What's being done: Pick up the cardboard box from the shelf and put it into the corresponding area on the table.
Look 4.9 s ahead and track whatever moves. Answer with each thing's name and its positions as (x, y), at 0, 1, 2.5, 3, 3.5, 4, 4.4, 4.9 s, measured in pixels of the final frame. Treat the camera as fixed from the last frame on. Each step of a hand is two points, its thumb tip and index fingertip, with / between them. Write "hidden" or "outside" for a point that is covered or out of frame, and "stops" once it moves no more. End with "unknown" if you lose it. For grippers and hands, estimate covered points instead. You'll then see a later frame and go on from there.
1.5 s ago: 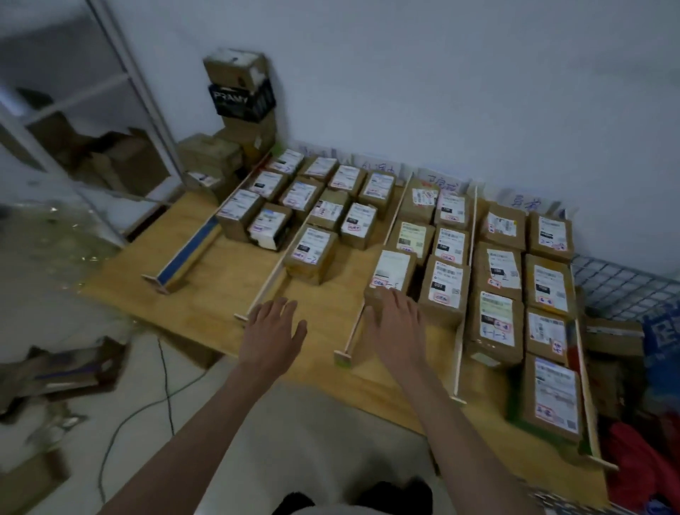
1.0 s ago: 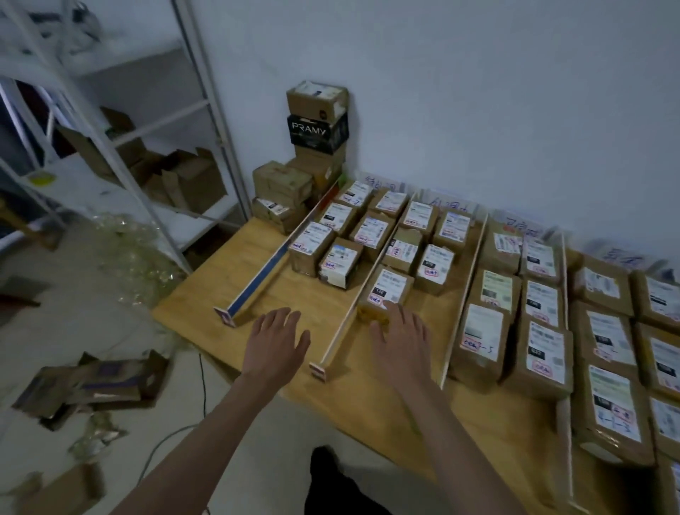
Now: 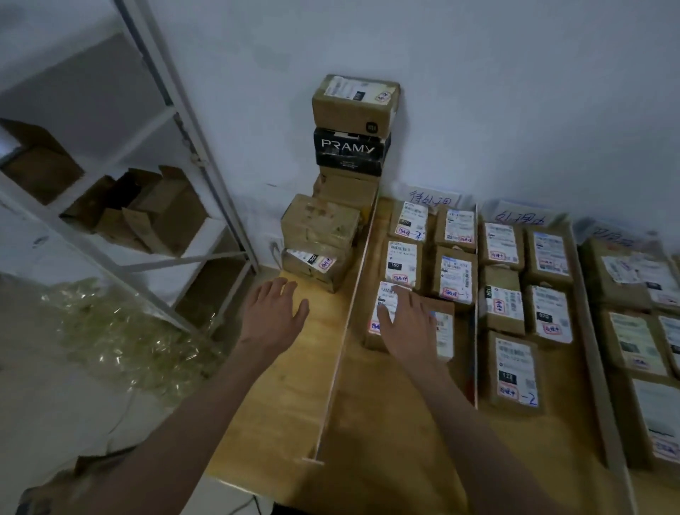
taped cardboard box with 010 label: (320, 224) (321, 224) (317, 308) (341, 309) (404, 355) (376, 401) (371, 389) (371, 385)
left hand: (305, 299)/(293, 283) (291, 213)/(283, 216) (284, 288)/(286, 278) (306, 266)/(300, 254) (343, 340)/(338, 330) (324, 387)/(316, 376) (322, 389)/(314, 374) (330, 387)/(321, 372)
right hand: (382, 305)/(394, 287) (340, 228)/(348, 228) (348, 314)/(360, 316) (356, 328)/(352, 336) (414, 393)/(413, 396) (388, 435)/(390, 442) (380, 426)/(388, 427) (381, 414)/(398, 409)

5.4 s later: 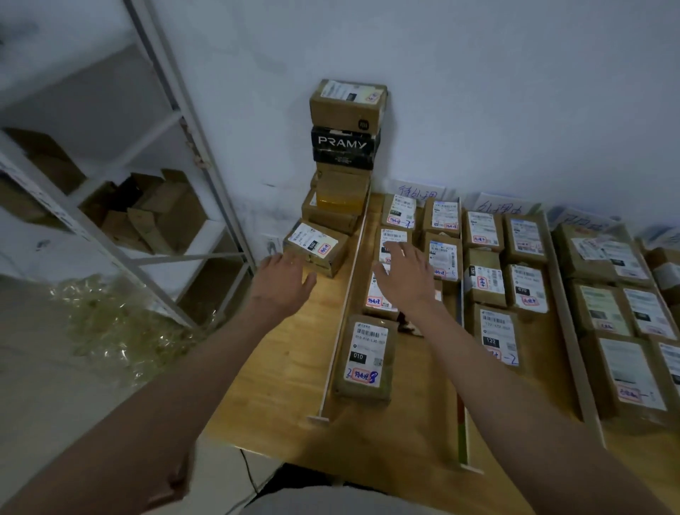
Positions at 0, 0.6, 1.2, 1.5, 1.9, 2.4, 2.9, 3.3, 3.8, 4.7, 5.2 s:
cardboard box with Mi logo and 070 label: (348, 105) (348, 105) (348, 102) (350, 102) (353, 108) (347, 174) (364, 213) (421, 240) (529, 314) outside outside
left hand: (313, 272)/(301, 259) (297, 144)/(285, 138) (319, 94)/(305, 95) (321, 93)/(312, 103) (330, 88)/(309, 103) (337, 158)/(336, 169) (345, 186)/(344, 207) (378, 217)/(375, 210) (468, 297)/(459, 281) outside outside
right hand: (379, 260)/(386, 244) (366, 139)/(378, 128) (378, 96)/(389, 102) (380, 100)/(382, 105) (374, 133)/(375, 134) (366, 178)/(373, 190) (370, 210)/(371, 225) (431, 237)/(428, 257) (559, 319)/(543, 341) outside outside

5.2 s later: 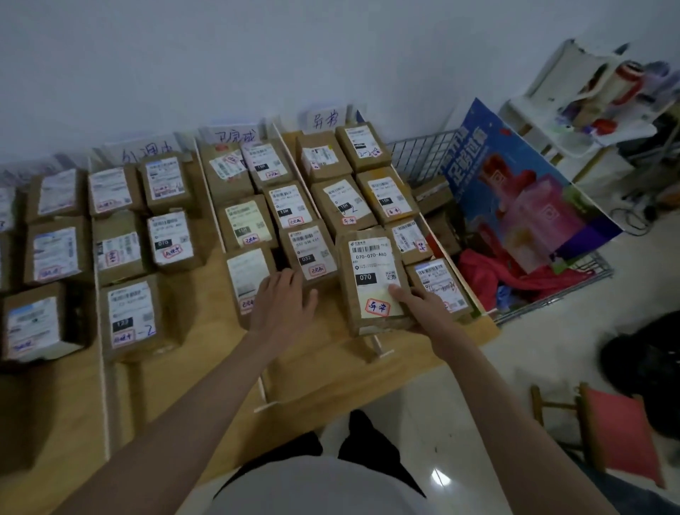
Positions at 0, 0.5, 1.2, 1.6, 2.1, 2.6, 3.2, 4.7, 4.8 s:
cardboard box with Mi logo and 070 label: (374, 280) (430, 318) (422, 313) (418, 321) (408, 330) (404, 326) (400, 313) stops
left hand: (314, 288)/(302, 277) (360, 318)/(344, 311) (385, 349)/(372, 334) (389, 354)/(386, 345) (383, 354)/(382, 351) (389, 358)/(380, 347) (393, 348)/(373, 345) (108, 462)/(80, 443) (58, 497)/(33, 476)
right hand: (387, 286)/(390, 292) (447, 313)/(446, 322) (439, 306)/(439, 319) (435, 317)/(439, 319) (425, 333)/(433, 328) (421, 331)/(427, 336) (414, 333)/(425, 347) (190, 397)/(192, 361) (151, 422)/(157, 382)

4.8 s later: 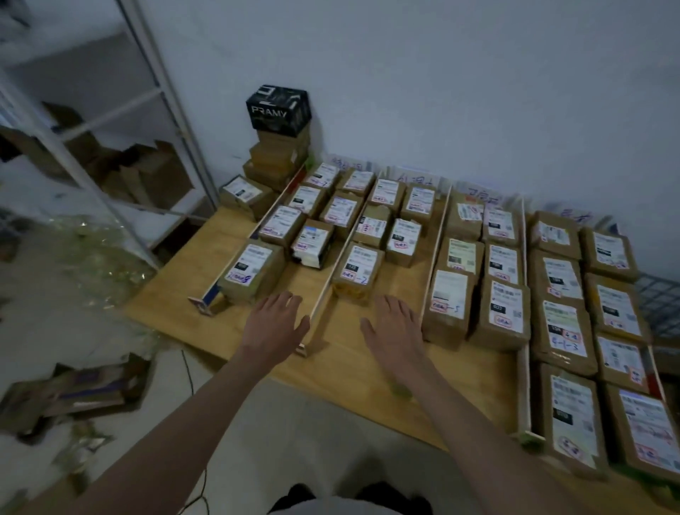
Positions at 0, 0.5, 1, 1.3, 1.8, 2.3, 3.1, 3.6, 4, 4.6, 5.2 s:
small cardboard box with 060 label: (246, 195) (246, 195) (246, 195) (246, 195) (246, 195) (234, 206) (226, 201) (232, 191) (262, 219) (298, 279) (298, 293)
left hand: (307, 315)/(300, 298) (247, 276)/(242, 264) (219, 228)/(216, 220) (214, 207)/(212, 201) (226, 190)/(226, 184) (226, 193)/(218, 195) (214, 189)/(211, 193) (213, 174)/(214, 176) (244, 207)/(241, 207) (285, 265)/(282, 263) (289, 281)/(283, 262)
right hand: (365, 317)/(376, 300) (301, 274)/(313, 260) (265, 223)/(276, 214) (253, 203)/(265, 197) (252, 185)/(260, 179) (232, 205)/(238, 203) (242, 198)/(249, 195) (258, 198)/(270, 186) (296, 229)/(311, 221) (333, 261)/(347, 253) (334, 268)/(347, 259)

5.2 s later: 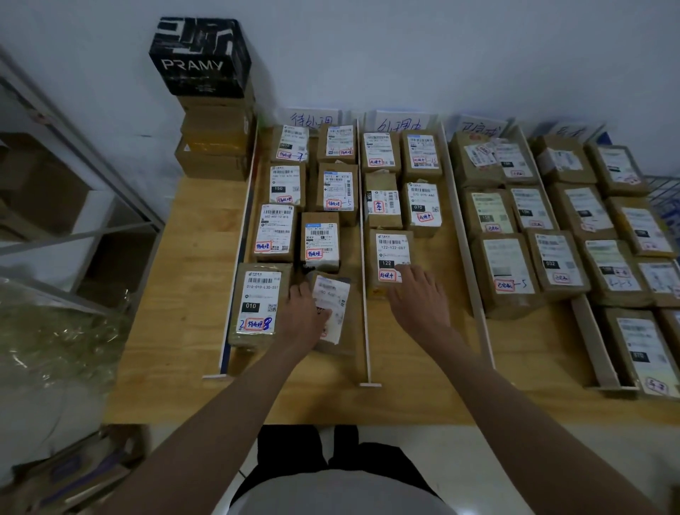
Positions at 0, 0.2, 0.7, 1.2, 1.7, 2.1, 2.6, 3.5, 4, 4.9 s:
black PRAMY box: (201, 56) (201, 56) (201, 56) (201, 56) (201, 56) (201, 56) (201, 56) (195, 67) (202, 164) (242, 235)
left hand: (329, 310)/(308, 286) (330, 332)/(305, 289) (328, 334)/(302, 290) (271, 297)/(248, 255) (161, 242)/(137, 213) (130, 160)/(114, 132) (139, 66)/(128, 52) (142, 54)/(149, 75) (123, 114)/(158, 149) (183, 210)/(188, 199)
right hand: (392, 284)/(398, 265) (389, 286)/(395, 267) (391, 297)/(398, 277) (351, 275)/(355, 255) (253, 220)/(260, 196) (210, 146)/(221, 129) (207, 68)/(224, 59) (222, 69)/(233, 89) (234, 186)/(244, 166) (281, 218)/(303, 214)

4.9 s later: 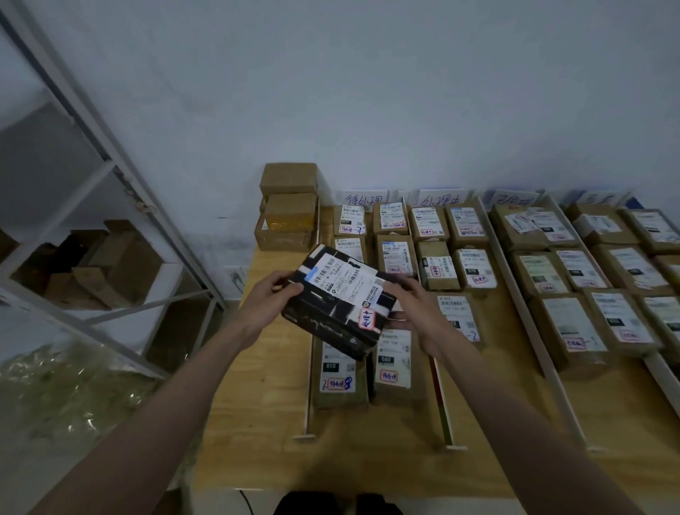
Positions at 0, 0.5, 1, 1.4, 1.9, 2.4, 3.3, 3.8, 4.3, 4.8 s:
black PRAMY box: (340, 301) (358, 332) (377, 320) (456, 341) (542, 334) (536, 321) (522, 317) (516, 313) (527, 315) (527, 315)
left hand: (302, 282)/(302, 273) (322, 288)/(318, 277) (328, 311)/(320, 302) (389, 338)/(378, 320) (472, 341)/(452, 329) (485, 335)/(464, 328) (471, 341)/(452, 339) (474, 336)/(451, 333) (449, 292)/(433, 285) (360, 293)/(344, 287)
right hand: (380, 286)/(391, 281) (387, 334)/(390, 336) (396, 332)/(399, 340) (480, 358)/(480, 365) (561, 347)/(558, 355) (548, 321)/(563, 345) (520, 339)/(548, 317) (521, 346)/(540, 319) (516, 290)/(519, 276) (433, 279)/(435, 265)

